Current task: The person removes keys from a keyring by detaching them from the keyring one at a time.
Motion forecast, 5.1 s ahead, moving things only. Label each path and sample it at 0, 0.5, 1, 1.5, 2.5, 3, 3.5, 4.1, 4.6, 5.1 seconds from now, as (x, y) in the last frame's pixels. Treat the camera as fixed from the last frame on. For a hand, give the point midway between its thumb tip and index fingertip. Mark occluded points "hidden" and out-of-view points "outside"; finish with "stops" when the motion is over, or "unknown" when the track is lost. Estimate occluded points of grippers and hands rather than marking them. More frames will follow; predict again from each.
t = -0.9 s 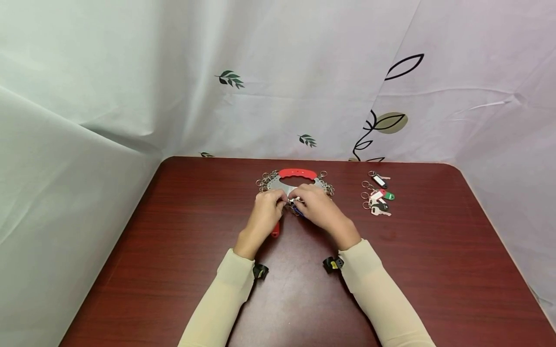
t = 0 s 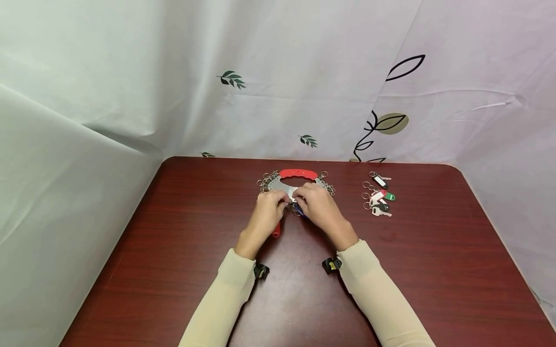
key with blue tag: (298, 207) (301, 205) (310, 196) (315, 194) (355, 199) (393, 211) (392, 225) hidden hidden (382, 222)
left hand: (283, 204) (285, 209) (284, 214) (283, 217) (276, 203) (260, 209) (258, 213) (258, 220) (258, 220) (267, 217)
right hand: (291, 197) (296, 191) (306, 182) (312, 180) (356, 186) (395, 201) (389, 217) (372, 214) (355, 207) (308, 206)

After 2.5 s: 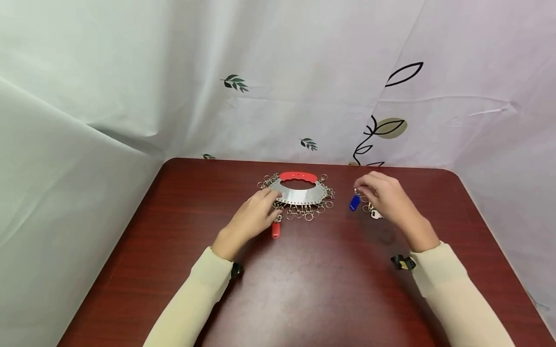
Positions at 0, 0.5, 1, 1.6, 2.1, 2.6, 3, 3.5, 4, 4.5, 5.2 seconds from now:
key with blue tag: (355, 201) (392, 213) (391, 227) hidden hidden (381, 224) stops
left hand: (277, 204) (262, 210) (259, 215) (259, 222) (259, 222) (268, 219) (271, 218) (274, 218) (268, 219) (268, 217) (271, 209)
right hand: (355, 189) (394, 203) (388, 219) (371, 216) (355, 210) (308, 207) (287, 209) (280, 214) stops

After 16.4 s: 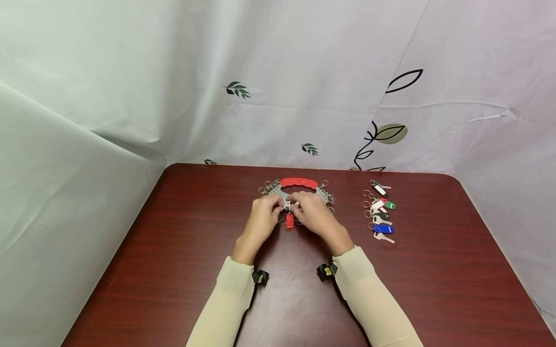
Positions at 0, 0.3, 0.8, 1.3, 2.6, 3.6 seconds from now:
key with red tag: (289, 219) (290, 220) (288, 219) (295, 209) (349, 194) (393, 245)
left hand: (278, 209) (278, 208) (278, 209) (276, 211) (272, 214) (252, 216)
right hand: (286, 205) (284, 207) (286, 206) (295, 196) (350, 182) (399, 235)

